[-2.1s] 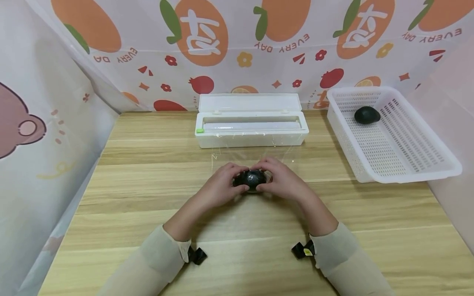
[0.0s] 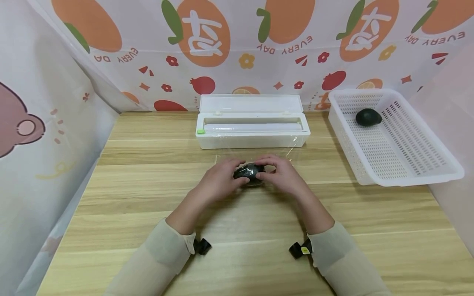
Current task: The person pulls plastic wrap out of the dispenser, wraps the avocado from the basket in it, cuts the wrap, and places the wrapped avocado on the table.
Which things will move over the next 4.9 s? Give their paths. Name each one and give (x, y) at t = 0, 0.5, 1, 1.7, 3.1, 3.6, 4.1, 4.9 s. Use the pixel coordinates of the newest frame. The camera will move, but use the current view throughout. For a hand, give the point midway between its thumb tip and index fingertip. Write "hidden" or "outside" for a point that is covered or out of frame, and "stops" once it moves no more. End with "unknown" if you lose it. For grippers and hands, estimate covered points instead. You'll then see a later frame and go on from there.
dark green avocado: (249, 173) (251, 170) (251, 169) (250, 168) (249, 163) (247, 160) (246, 158) (248, 155)
left hand: (235, 171) (239, 172) (238, 167) (238, 165) (232, 161) (232, 160) (228, 155) (234, 153)
right hand: (242, 170) (243, 166) (248, 156) (242, 165) (246, 149) (240, 158) (240, 153) (250, 143)

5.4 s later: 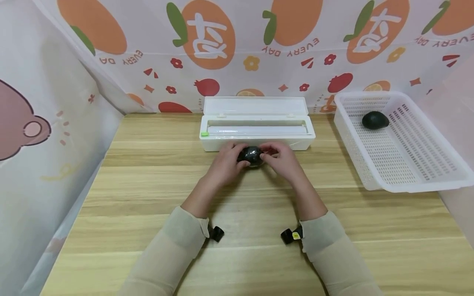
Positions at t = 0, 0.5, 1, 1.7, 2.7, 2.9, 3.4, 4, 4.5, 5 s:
left hand: (236, 154) (235, 155) (229, 155) (232, 154) (229, 155) (225, 154) (223, 151) (222, 155) (202, 131) (202, 130)

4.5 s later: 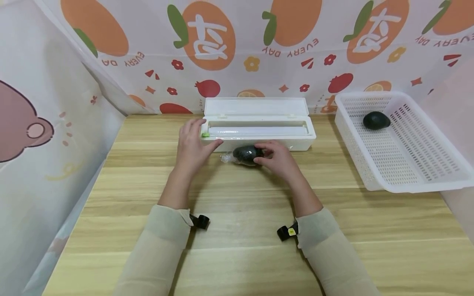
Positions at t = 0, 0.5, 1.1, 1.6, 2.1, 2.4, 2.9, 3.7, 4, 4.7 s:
sheet of clear plastic wrap: (246, 154) (247, 154) (246, 154) (244, 155) (243, 154) (241, 155) (232, 157) stops
right hand: (242, 153) (242, 154) (242, 154) (242, 155) (242, 155) (242, 152) (220, 134) (192, 135) stops

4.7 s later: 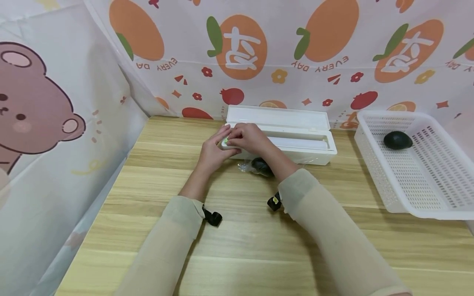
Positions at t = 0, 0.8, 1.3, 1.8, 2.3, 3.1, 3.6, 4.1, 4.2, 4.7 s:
small green slide cutter: (225, 142) (228, 141) (234, 142) (235, 142) (238, 143) (238, 143) (239, 143) hidden hidden hidden
right hand: (213, 143) (218, 143) (223, 144) (224, 143) (227, 144) (225, 144) (226, 144) (230, 144) (232, 144) (250, 145)

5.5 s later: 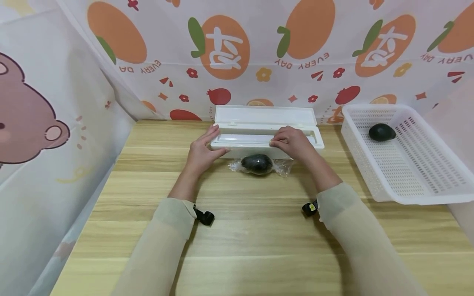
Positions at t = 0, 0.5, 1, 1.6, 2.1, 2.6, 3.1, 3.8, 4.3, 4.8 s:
right hand: (258, 144) (274, 144) (282, 145) (288, 143) (301, 143) (304, 142) (308, 142) (292, 144) (289, 151) (280, 158)

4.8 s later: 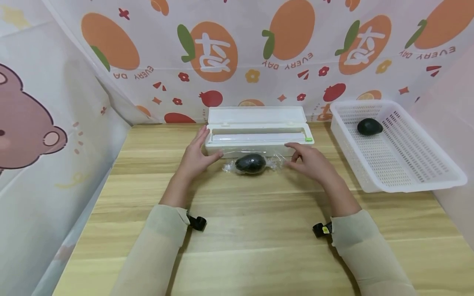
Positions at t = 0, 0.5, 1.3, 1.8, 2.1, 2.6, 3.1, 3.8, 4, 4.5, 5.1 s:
left hand: (204, 141) (203, 146) (224, 158) (234, 169) (233, 172) (227, 162) (225, 172) (225, 171) (225, 168) (234, 169) (242, 167)
right hand: (272, 155) (255, 158) (247, 166) (246, 163) (244, 162) (244, 167) (250, 171) (252, 172) (252, 167) (251, 160) (247, 157)

